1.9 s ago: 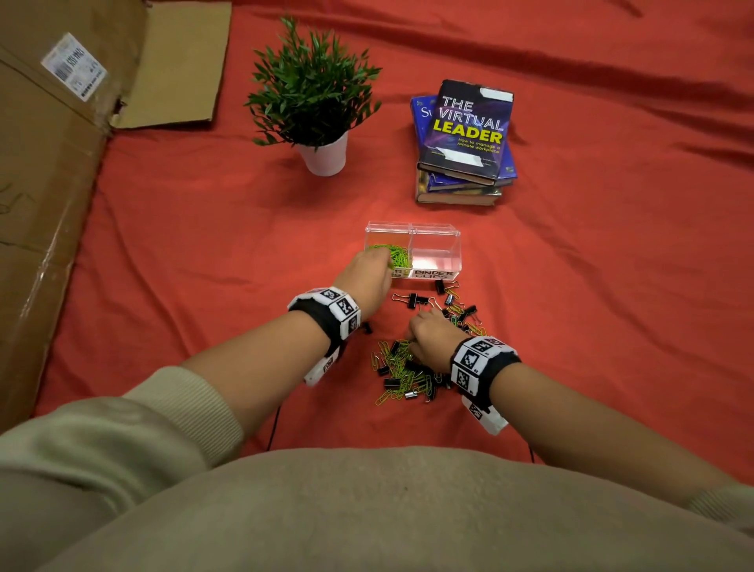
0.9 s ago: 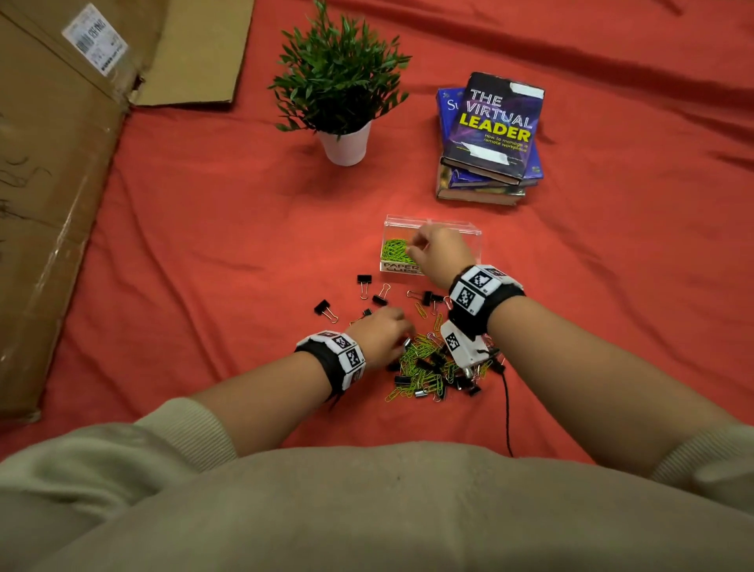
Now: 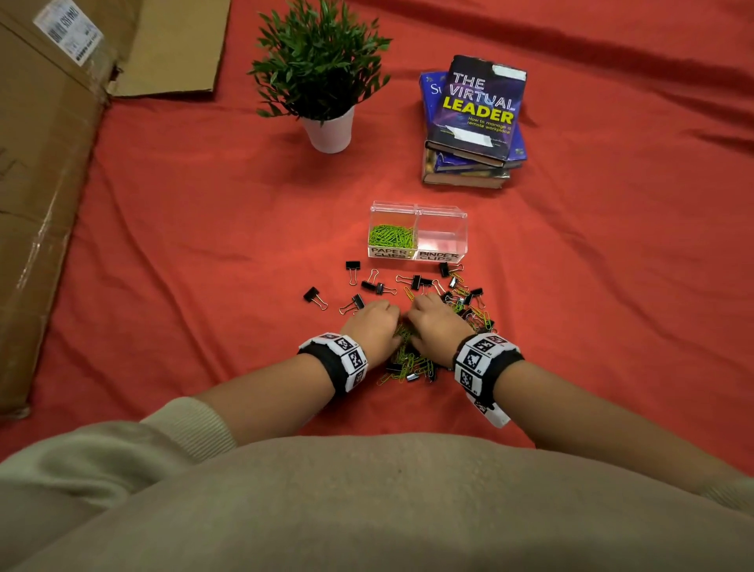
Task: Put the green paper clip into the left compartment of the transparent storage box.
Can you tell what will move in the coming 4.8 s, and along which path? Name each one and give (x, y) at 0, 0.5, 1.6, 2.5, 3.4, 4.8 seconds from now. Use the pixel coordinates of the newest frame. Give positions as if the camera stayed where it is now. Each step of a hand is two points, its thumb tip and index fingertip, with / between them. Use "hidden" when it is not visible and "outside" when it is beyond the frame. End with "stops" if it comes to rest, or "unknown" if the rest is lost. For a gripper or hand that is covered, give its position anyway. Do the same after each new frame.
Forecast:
bunch of green paper clips: (402, 335) (405, 332) (388, 277) hidden hidden hidden
left hand: (401, 335)/(392, 319) (400, 335)/(395, 323) (388, 276)/(391, 276) (393, 321)/(383, 315) (379, 314)/(388, 308) (360, 342)/(362, 333)
right hand: (414, 335)/(410, 318) (425, 329)/(415, 317) (410, 319)/(407, 296) (417, 333)/(405, 327) (406, 348)/(408, 341) (434, 311)/(418, 310)

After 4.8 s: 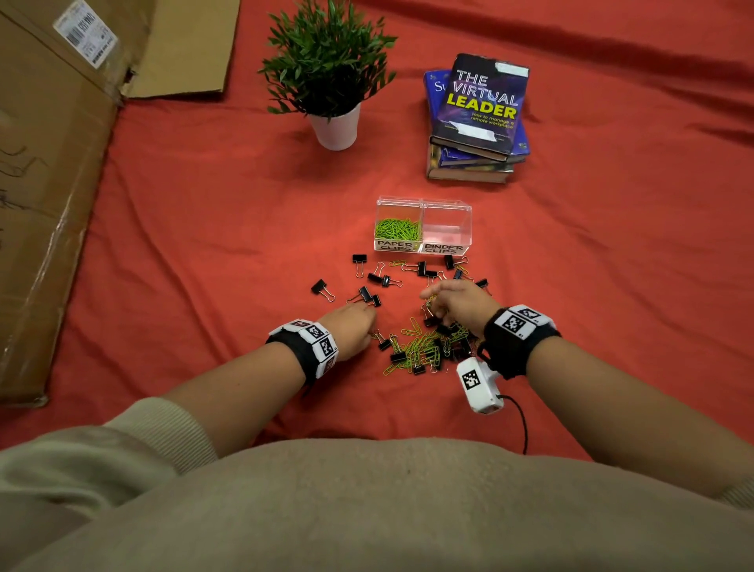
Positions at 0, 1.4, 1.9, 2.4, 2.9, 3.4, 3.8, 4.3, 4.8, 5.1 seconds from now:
bunch of green paper clips: (429, 301) (427, 310) (419, 334) (410, 341) (410, 235) (396, 221) hidden hidden hidden hidden
bunch of green paper clips: hidden hidden (396, 348) (398, 344) (397, 341) (386, 314) (406, 220) hidden hidden hidden
left hand: (367, 332)/(369, 325) (380, 338)/(377, 326) (400, 350)/(388, 327) (386, 335)/(388, 322) (383, 329)/(383, 319) (383, 312)/(377, 304) (399, 216)/(399, 212) (401, 309)/(405, 305) (392, 350)/(389, 341) (390, 350)/(390, 338)
right hand: (439, 301)/(423, 300) (437, 304)/(424, 313) (412, 349)/(416, 326) (409, 346)/(413, 332) (402, 241)/(412, 253) (399, 227)/(392, 217) (416, 327)/(418, 321) (417, 343)/(414, 335) (435, 307)/(427, 314) (430, 344)/(426, 342)

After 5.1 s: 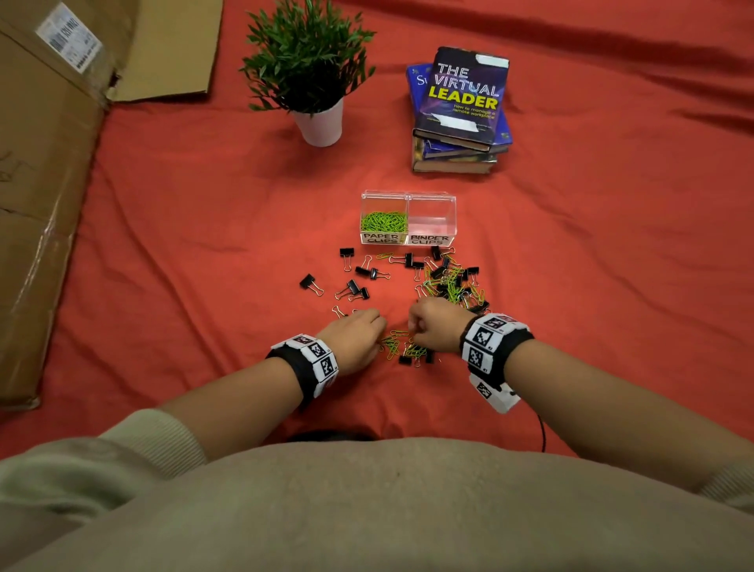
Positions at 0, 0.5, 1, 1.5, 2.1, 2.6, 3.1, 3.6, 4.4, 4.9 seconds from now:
bunch of green paper clips: hidden (415, 337) (427, 296) (428, 297) (430, 298) (436, 300) hidden hidden hidden hidden
bunch of green paper clips: hidden hidden hidden hidden hidden hidden (394, 346) (397, 348) (391, 317) hidden
left hand: (378, 341)/(379, 329) (376, 335)/(377, 326) (368, 335)/(371, 324) (374, 332)/(378, 322) (371, 328)/(377, 321) (371, 328)/(369, 317) (373, 310)/(382, 307) (399, 348)/(387, 324) (387, 321)/(394, 316) (400, 332)/(396, 331)
right hand: (418, 333)/(414, 332) (426, 333)/(423, 329) (425, 304)/(426, 303) (414, 340)/(416, 328) (427, 302)/(427, 306) (422, 291)/(417, 290) (421, 304)/(420, 308) (418, 321)/(426, 329) (414, 338)/(427, 332) (415, 335)/(426, 343)

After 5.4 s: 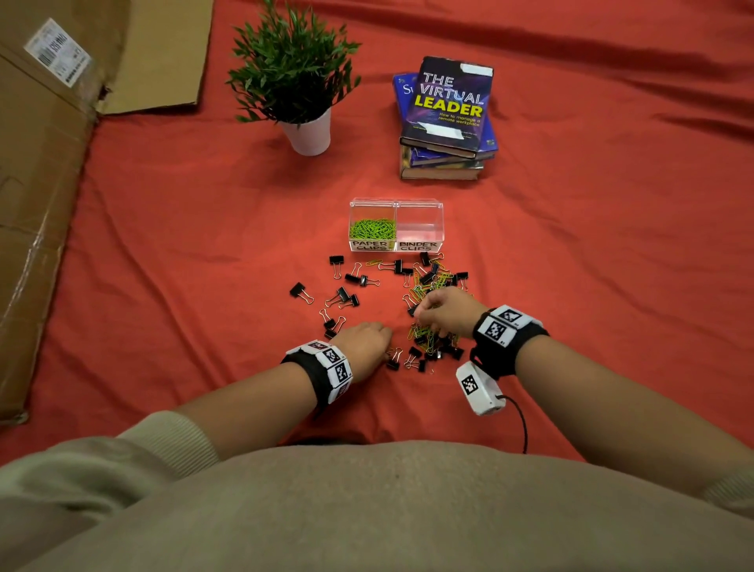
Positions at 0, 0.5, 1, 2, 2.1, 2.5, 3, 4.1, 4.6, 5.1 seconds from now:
bunch of green paper clips: (422, 309) (424, 308) (427, 306) (435, 290) (435, 288) (439, 281) (365, 219) hidden hidden hidden
left hand: (388, 352)/(385, 336) (382, 333)/(378, 332) (378, 327)/(388, 332) (395, 313)/(404, 311) (401, 313)/(407, 316) (405, 331)/(406, 314) (376, 313)/(372, 309) (369, 260)/(374, 258) (373, 266)/(372, 262) (419, 307)/(412, 305)
right hand: (419, 316)/(419, 320) (429, 335)/(422, 324) (421, 316)/(415, 306) (427, 341)/(428, 341) (427, 339)/(429, 341) (432, 292)/(435, 293) (377, 214)/(363, 219) (413, 300)/(409, 304) (432, 303)/(427, 304) (435, 316)/(433, 308)

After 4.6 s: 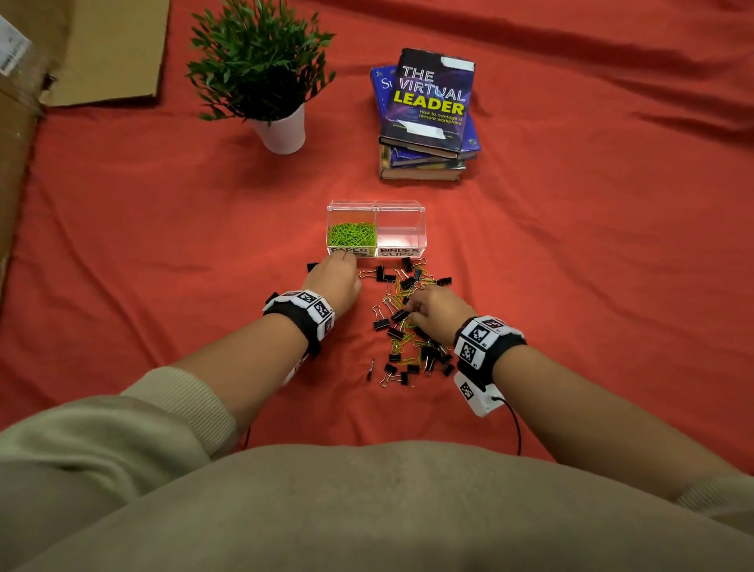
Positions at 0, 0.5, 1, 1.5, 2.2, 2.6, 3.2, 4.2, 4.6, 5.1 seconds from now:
bunch of green paper clips: hidden (412, 319) (431, 305) (446, 310) (443, 305) (441, 302) hidden (443, 307) (413, 311) (410, 296)
left hand: (353, 274)/(352, 269) (402, 317)/(394, 315) (365, 323)/(367, 313) (373, 305)/(373, 297) (383, 307)/(385, 298) (381, 302)/(384, 300) (416, 324)/(400, 306) (377, 325)/(372, 315) (391, 323)/(373, 306) (377, 320)/(378, 311)
right hand: (415, 313)/(410, 313) (419, 326)/(416, 317) (444, 304)/(428, 300) (446, 284)/(443, 298) (424, 310)/(426, 317) (435, 304)/(431, 293) (433, 300)/(436, 304) (433, 298)/(419, 294) (411, 318)/(414, 316) (406, 329)/(409, 317)

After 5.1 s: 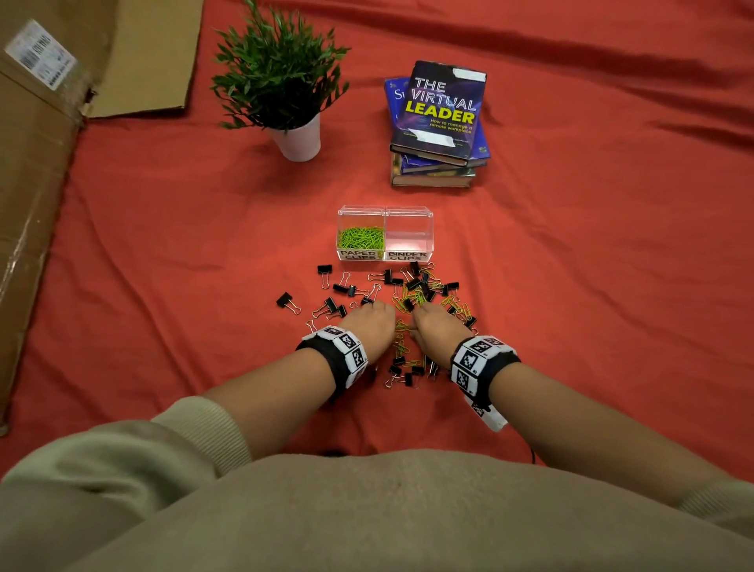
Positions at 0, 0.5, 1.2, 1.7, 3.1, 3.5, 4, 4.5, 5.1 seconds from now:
bunch of green paper clips: (415, 298) (411, 280) (350, 231) hidden hidden hidden hidden hidden hidden
bunch of green paper clips: hidden hidden hidden hidden hidden (403, 342) (453, 310) (453, 323) (454, 322)
left hand: (383, 321)/(385, 313) (355, 234)/(362, 225) (387, 327)/(375, 320) (386, 329)/(383, 322) (383, 320)/(382, 316) (375, 306)/(389, 318) (414, 356)/(416, 348) (410, 348)/(406, 341) (415, 328)/(427, 343)
right hand: (412, 331)/(415, 320) (401, 275)/(403, 281) (365, 233)/(347, 229) (413, 331)/(405, 321) (407, 349)/(405, 341) (413, 350)/(410, 345) (459, 315)/(444, 310) (456, 329)/(446, 332) (439, 351)/(440, 344)

